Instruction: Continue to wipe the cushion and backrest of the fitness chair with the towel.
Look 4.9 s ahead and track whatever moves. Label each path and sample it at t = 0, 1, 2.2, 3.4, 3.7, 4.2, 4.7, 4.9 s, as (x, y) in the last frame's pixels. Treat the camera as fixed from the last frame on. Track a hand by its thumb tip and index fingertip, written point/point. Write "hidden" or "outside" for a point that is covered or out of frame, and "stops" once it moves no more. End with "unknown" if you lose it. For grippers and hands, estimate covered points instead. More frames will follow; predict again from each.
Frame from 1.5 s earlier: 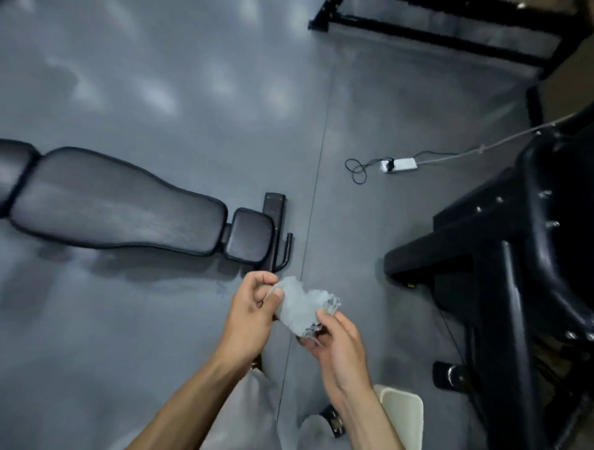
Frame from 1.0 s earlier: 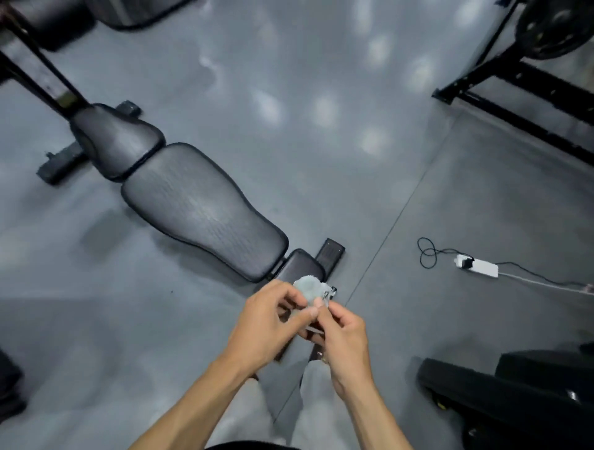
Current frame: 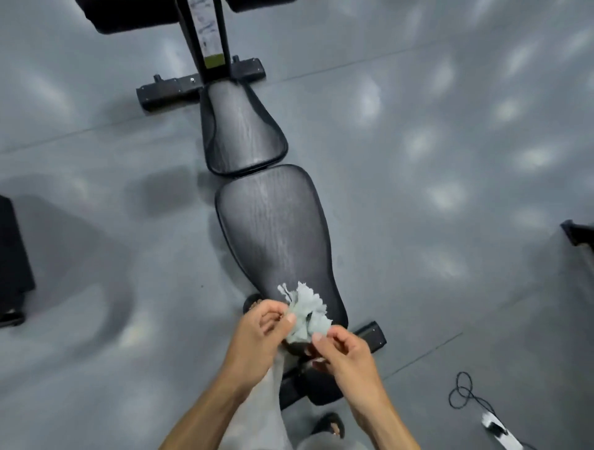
small light grey towel: (305, 314) (237, 195) (252, 184) (272, 163) (241, 198) (226, 191) (243, 221) (281, 195)
left hand: (294, 318)/(292, 317) (217, 177)/(217, 188) (253, 189)/(254, 195) (233, 202)/(221, 190) (223, 203)/(212, 194) (213, 209)/(207, 200) (219, 239)/(215, 229) (222, 246)/(220, 236)
right hand: (309, 335)/(320, 356) (263, 209)/(254, 189) (257, 182)/(251, 170) (266, 179)/(271, 161) (245, 218)/(238, 200) (223, 208)/(220, 189) (252, 236)/(241, 223) (280, 209)/(276, 192)

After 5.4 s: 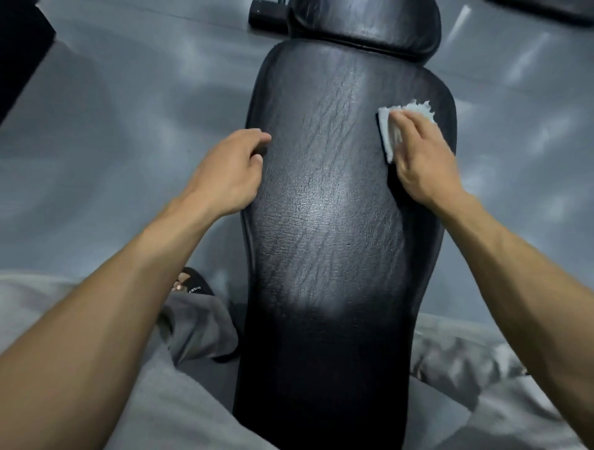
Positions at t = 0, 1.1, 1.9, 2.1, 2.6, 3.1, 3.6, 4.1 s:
small light grey towel: (403, 125) (383, 299) (423, 209) (333, 251) (405, 216) (407, 172) (380, 145) (293, 142)
left hand: (254, 155)/(265, 137) (246, 200)/(265, 169) (244, 202)/(265, 169) (247, 207)/(264, 173) (238, 195)/(268, 165) (240, 191)/(271, 162) (231, 183)/(271, 160) (203, 151)/(235, 133)
right hand: (399, 143)/(396, 115) (365, 355)/(367, 299) (393, 237)/(408, 198) (301, 297)/(317, 245) (362, 237)/(390, 199) (373, 187)/(399, 159) (350, 165)/(371, 135) (276, 174)/(281, 135)

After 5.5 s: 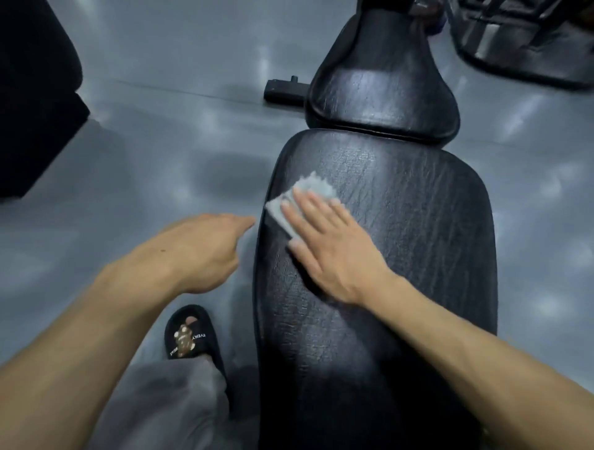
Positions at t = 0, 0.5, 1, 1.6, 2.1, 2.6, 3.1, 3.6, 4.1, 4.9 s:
small light grey towel: (301, 199) (439, 230) (451, 334) outside (482, 261) (454, 162) (358, 151) (323, 53) (409, 100) (453, 88)
left hand: (229, 235)/(254, 218) (297, 227)/(316, 211) (448, 357)/(449, 314) outside (491, 294)/(494, 253) (475, 182)/(474, 153) (377, 187)/(373, 150) (305, 26)/(308, 60) (419, 124)/(417, 100) (456, 109)/(466, 95)
right hand: (295, 239)/(290, 199) (409, 261)/(418, 223) (568, 312)/(526, 294) (583, 312)/(547, 322) outside/(567, 294) outside/(561, 185) (522, 133)/(467, 164) (482, 118)/(436, 143) (518, 99)/(451, 131) (528, 128)/(485, 139)

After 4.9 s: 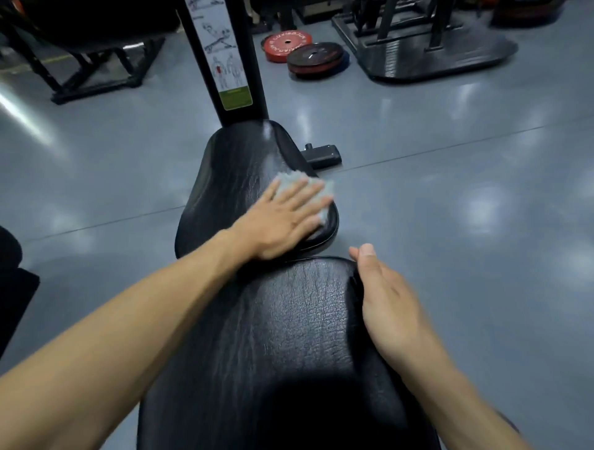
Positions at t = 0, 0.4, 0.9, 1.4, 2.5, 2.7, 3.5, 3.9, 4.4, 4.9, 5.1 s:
small light grey towel: (305, 193) (284, 167) (332, 183) (344, 215) (303, 241) (288, 251) (215, 301) (169, 332) (233, 281) (188, 237) (183, 217)
left hand: (314, 216)/(326, 189) (300, 184)/(308, 166) (355, 222)/(333, 229) (353, 249)/(330, 251) (311, 265)/(325, 254) (334, 265)/(333, 259) (146, 302)/(153, 333) (132, 289)/(181, 299) (143, 274)/(151, 271) (162, 292)/(179, 284) (165, 287)/(183, 279)
right hand: (367, 244)/(349, 244) (357, 251)/(339, 269) (331, 281)/(346, 252) (348, 281)/(354, 260) (322, 275)/(320, 272) (332, 269)/(328, 260) (272, 293)/(274, 271) (168, 329)/(188, 286) (228, 256)/(226, 263) (178, 278)/(175, 264) (185, 244)/(169, 234)

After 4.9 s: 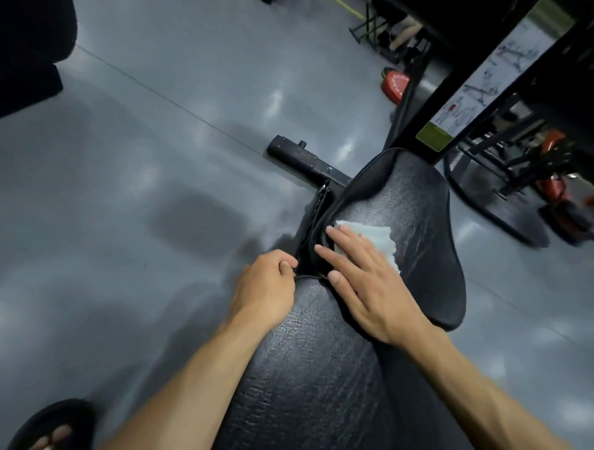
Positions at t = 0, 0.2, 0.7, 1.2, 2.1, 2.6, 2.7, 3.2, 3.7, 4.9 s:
small light grey towel: (368, 244) (367, 217) (335, 209) (356, 188) (310, 276) (266, 313) (267, 317) (403, 190) (339, 204) (395, 148)
left hand: (282, 260)/(297, 263) (285, 256)/(301, 260) (288, 261)/(303, 249) (273, 259)/(288, 245) (206, 216)/(230, 192) (193, 227)/(223, 209) (213, 238)/(240, 222) (275, 235)/(296, 227) (298, 242)/(299, 221) (349, 179)/(342, 198)
right hand: (331, 272)/(320, 249) (348, 241)/(331, 216) (316, 231)/(299, 221) (320, 213)/(319, 206) (243, 304)/(260, 310) (212, 374)/(218, 359) (211, 377)/(212, 354) (430, 169)/(417, 156) (321, 233)/(306, 233) (378, 160)/(368, 159)

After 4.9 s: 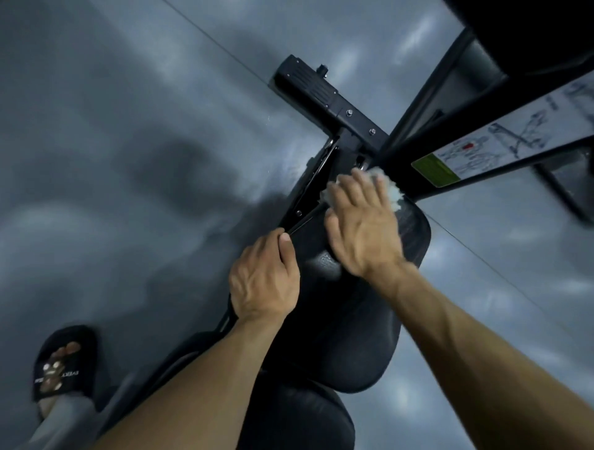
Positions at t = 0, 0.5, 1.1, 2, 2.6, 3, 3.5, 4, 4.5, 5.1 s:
small light grey towel: (366, 190) (394, 195) (471, 235) (370, 301) (388, 263) (338, 264) (374, 319) (394, 322) (382, 266) (405, 255)
left hand: (283, 236)/(284, 240) (286, 234)/(282, 228) (281, 234)/(280, 236) (281, 233)/(275, 241) (285, 239)/(280, 247) (287, 238)/(282, 250) (265, 244)/(276, 260) (264, 242)/(273, 262) (284, 238)/(281, 260) (274, 236)/(274, 257)
right hand: (331, 212)/(333, 190) (397, 211)/(402, 186) (493, 237)/(475, 229) (335, 339)/(357, 299) (353, 300)/(370, 265) (330, 316)/(329, 274) (344, 355)/(356, 320) (361, 357)/(383, 323) (353, 311)/(365, 276) (424, 244)/(417, 247)

